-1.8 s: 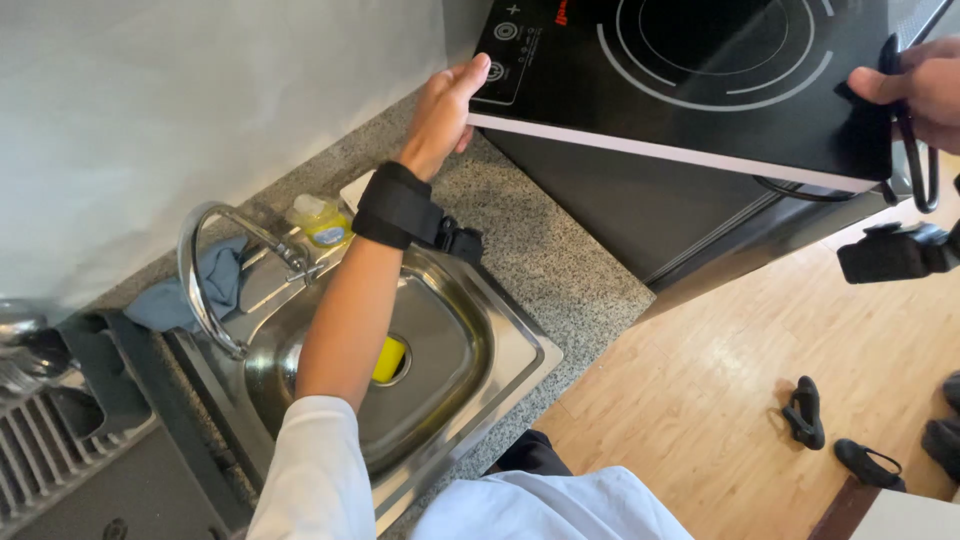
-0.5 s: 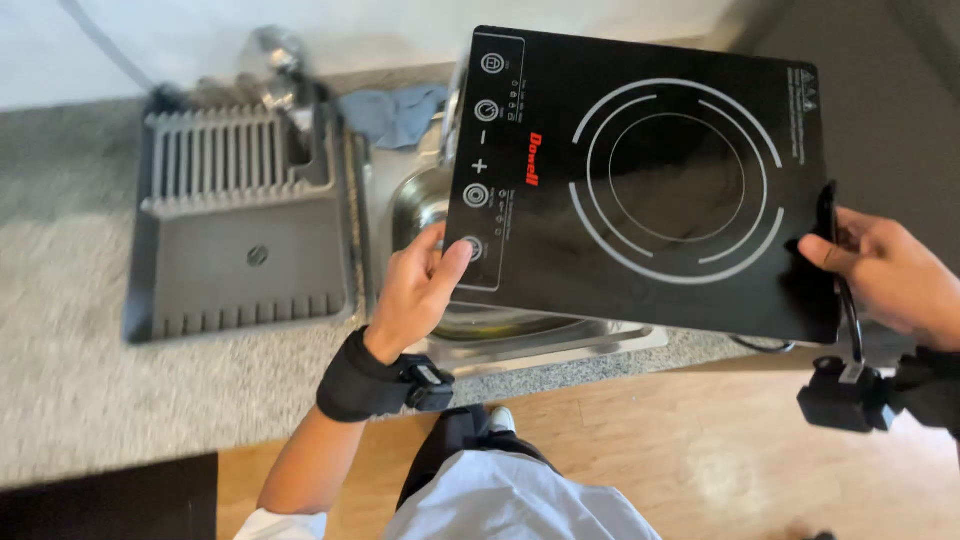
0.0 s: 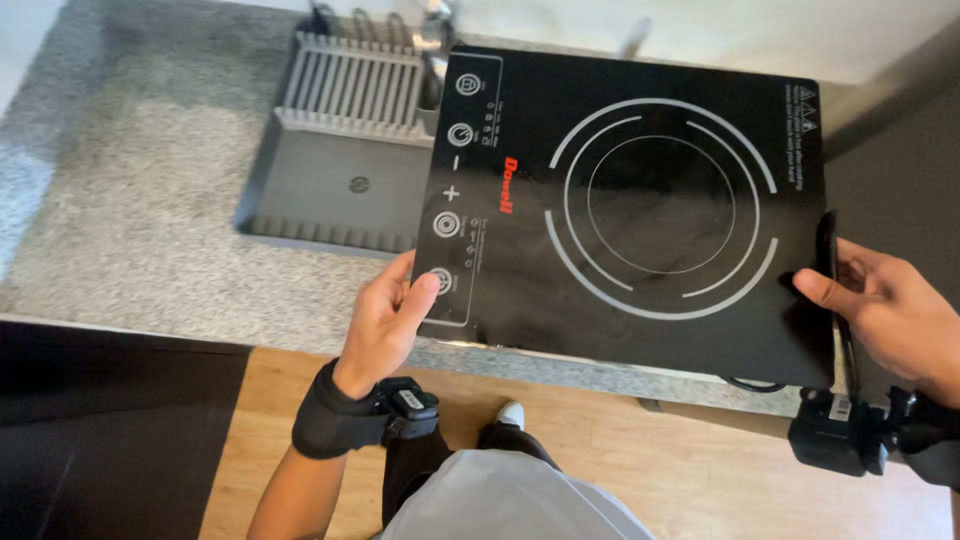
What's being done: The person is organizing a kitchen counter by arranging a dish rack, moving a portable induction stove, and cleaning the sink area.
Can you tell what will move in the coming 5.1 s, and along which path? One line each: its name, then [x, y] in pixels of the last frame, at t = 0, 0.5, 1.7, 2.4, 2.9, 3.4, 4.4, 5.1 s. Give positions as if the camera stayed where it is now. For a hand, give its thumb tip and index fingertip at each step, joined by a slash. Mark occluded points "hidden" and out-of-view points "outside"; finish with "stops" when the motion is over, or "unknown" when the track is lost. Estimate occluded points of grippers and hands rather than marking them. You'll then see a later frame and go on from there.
black portable induction cooktop: [627, 210] [463, 208] [221, 215] [222, 199] [225, 205] [229, 199] [218, 185] [205, 204]
left hand: [431, 283]/[428, 252] [164, 319]/[189, 286] [76, 320]/[87, 307] [91, 251]/[111, 249] [109, 243]/[131, 255] [127, 238]/[159, 250] [121, 235]/[144, 250] [113, 260]/[125, 259]
right hand: [796, 274]/[781, 257] [540, 239]/[544, 225] [126, 110]/[138, 104] [167, 93]/[174, 80] [183, 108]/[192, 98] [179, 100]/[182, 87] [218, 98]/[226, 90] [231, 99]/[241, 100]

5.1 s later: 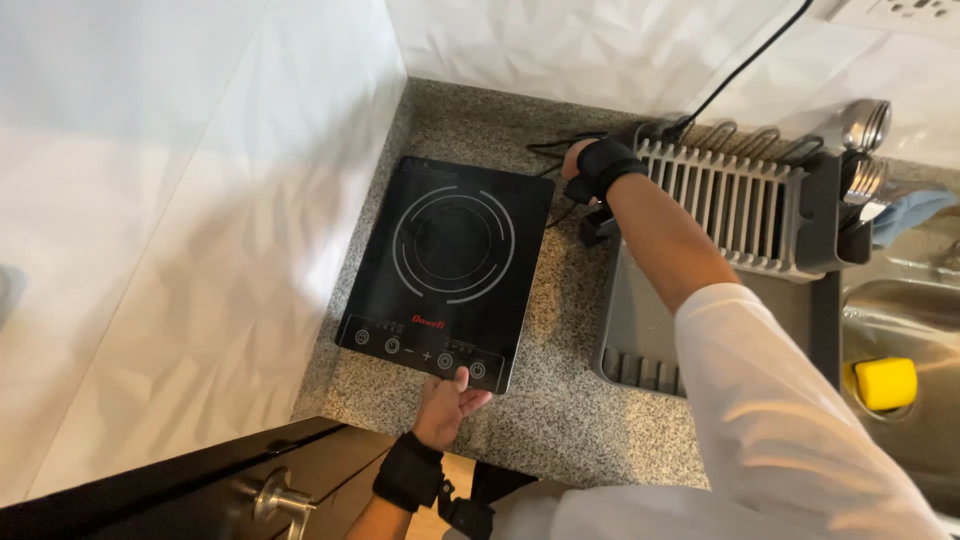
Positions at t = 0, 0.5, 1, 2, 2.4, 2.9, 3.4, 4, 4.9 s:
black portable induction cooktop: [446, 270] [446, 241] [446, 224] [395, 146] stops
yellow sponge: [885, 382] [885, 382] [885, 382] [885, 382] [885, 382] [885, 382] [885, 382] [895, 344] [947, 297]
left hand: [462, 375]/[464, 369] [470, 339]/[475, 345] [480, 327]/[476, 324] [771, 381]/[744, 368] outside outside [895, 345]/[880, 317] [903, 356]/[875, 339] outside/[948, 272]
right hand: [563, 180]/[579, 183] [568, 177]/[584, 182] [556, 210]/[572, 215] [794, 340]/[780, 335] [959, 395]/[953, 390] outside outside outside outside

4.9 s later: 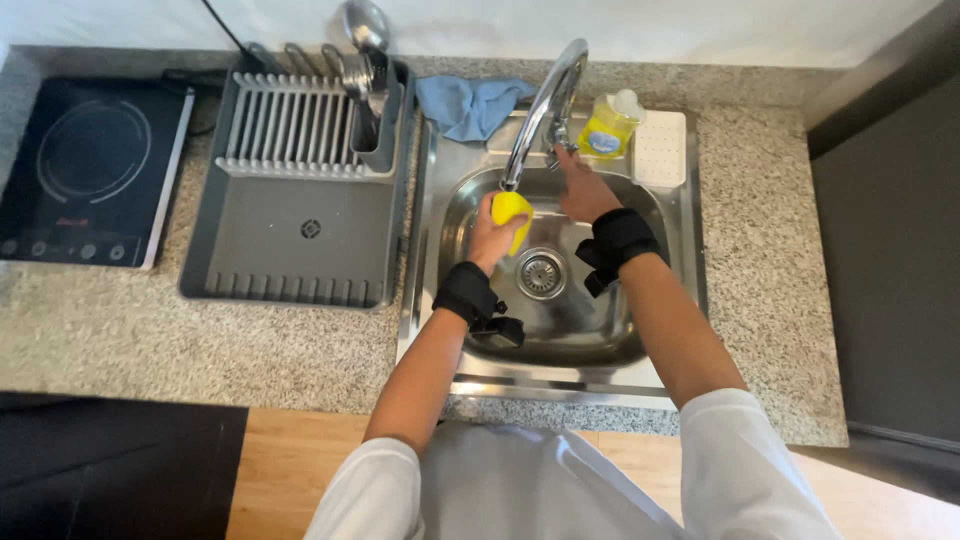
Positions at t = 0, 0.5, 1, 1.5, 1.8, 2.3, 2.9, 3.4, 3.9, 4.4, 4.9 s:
left hand: [525, 216]/[505, 192] [519, 221]/[502, 195] [516, 226]/[501, 211] [514, 223]/[499, 207] [514, 214]/[502, 203] [525, 216]/[521, 205] [526, 244]/[506, 214] [514, 235]/[503, 204] [511, 245]/[509, 225] [508, 235]/[497, 220] [515, 244]/[505, 220]
right hand: [566, 194]/[560, 143] [567, 196]/[553, 154] [533, 165]/[518, 154] [518, 205]/[517, 203] [522, 209]/[515, 219] [516, 237]/[516, 208] [516, 243]/[511, 206] [516, 248]/[501, 207] [529, 238]/[510, 221] [518, 236]/[514, 213] [515, 236]/[504, 219]

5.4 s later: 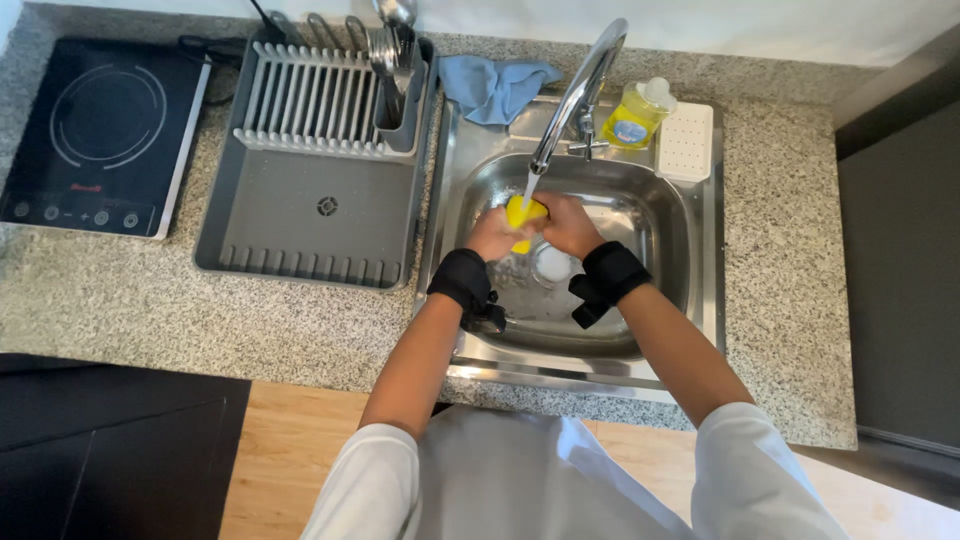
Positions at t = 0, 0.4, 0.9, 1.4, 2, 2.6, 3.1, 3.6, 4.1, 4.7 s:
yellow sponge: [523, 219] [522, 212] [529, 213] [525, 220] [524, 221] [520, 213] [526, 219] [508, 208] [519, 220] [528, 210]
left hand: [531, 232]/[530, 219] [531, 223]/[521, 203] [520, 223]/[516, 204] [532, 221]/[526, 211] [523, 223]/[515, 206] [527, 230]/[507, 202] [530, 243]/[527, 203] [509, 225]/[507, 190] [528, 232]/[504, 205] [523, 221]/[517, 195]
right hand: [531, 225]/[529, 202] [532, 218]/[530, 209] [533, 216]/[525, 196] [538, 211]/[534, 207] [534, 217]/[527, 207] [522, 235]/[515, 185] [547, 223]/[526, 208] [525, 225]/[505, 182] [534, 232]/[508, 188] [543, 215]/[533, 207]

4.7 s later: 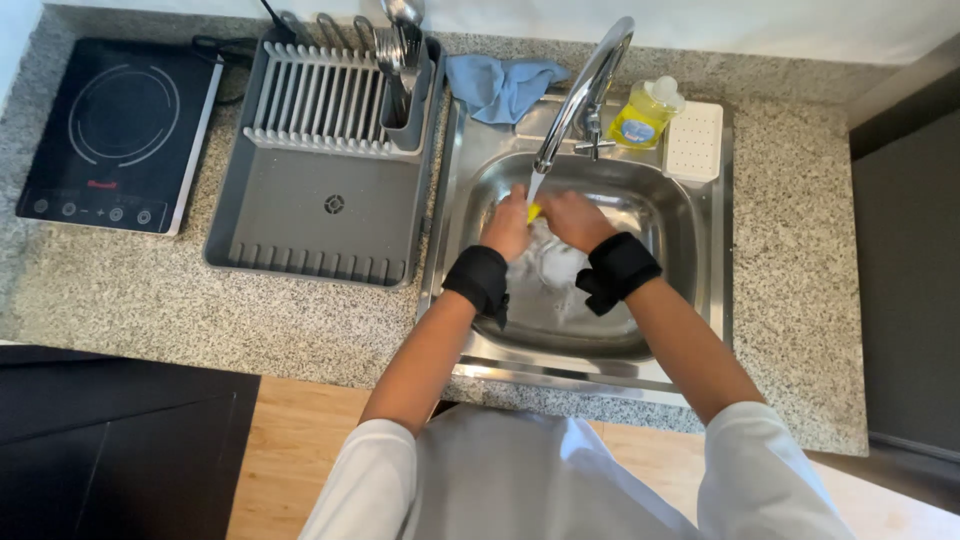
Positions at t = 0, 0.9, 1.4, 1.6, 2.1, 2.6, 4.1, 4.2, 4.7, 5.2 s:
left hand: [530, 223]/[524, 197] [516, 215]/[508, 186] [517, 211]/[508, 198] [521, 203]/[513, 197] [532, 223]/[530, 200] [523, 227]/[508, 187] [523, 223]/[520, 213] [515, 222]/[521, 206] [532, 218]/[523, 198] [513, 224]/[523, 214]
right hand: [550, 217]/[540, 209] [535, 218]/[539, 197] [535, 209]/[538, 190] [528, 207]/[522, 197] [535, 210]/[533, 206] [539, 206]/[526, 208] [538, 212]/[520, 201] [538, 207]/[522, 197] [526, 211]/[522, 195] [534, 206]/[526, 207]

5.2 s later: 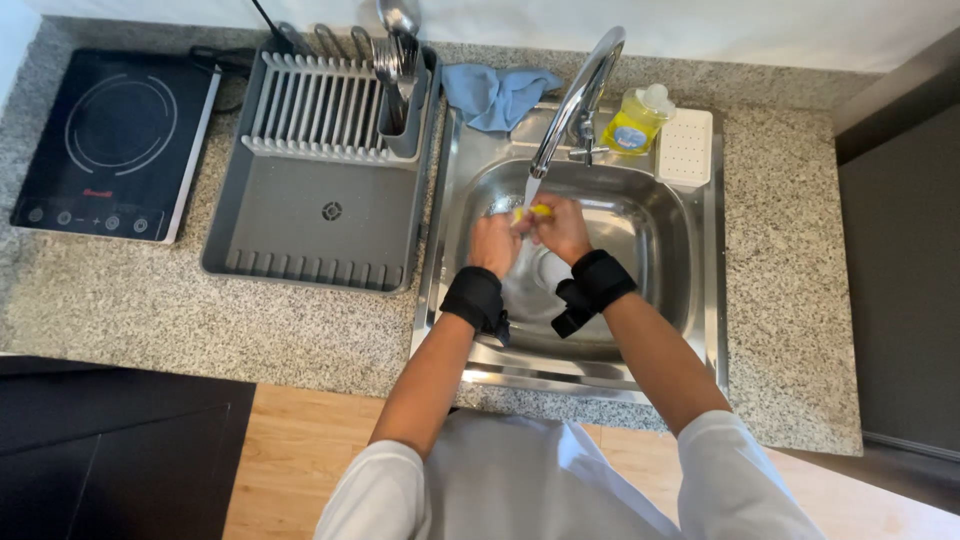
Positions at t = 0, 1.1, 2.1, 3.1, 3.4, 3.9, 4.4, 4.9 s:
left hand: [514, 232]/[523, 222] [522, 221]/[524, 212] [524, 224]/[516, 221] [524, 220]/[509, 212] [520, 217]/[509, 210] [524, 216]/[513, 215] [533, 217]/[518, 195] [532, 222]/[522, 212]
right hand: [534, 214]/[526, 215] [536, 212]/[526, 199] [534, 216]/[527, 209] [538, 218]/[542, 210] [535, 221]/[535, 209] [531, 228]/[537, 216] [540, 206]/[541, 199] [533, 224]/[536, 211]

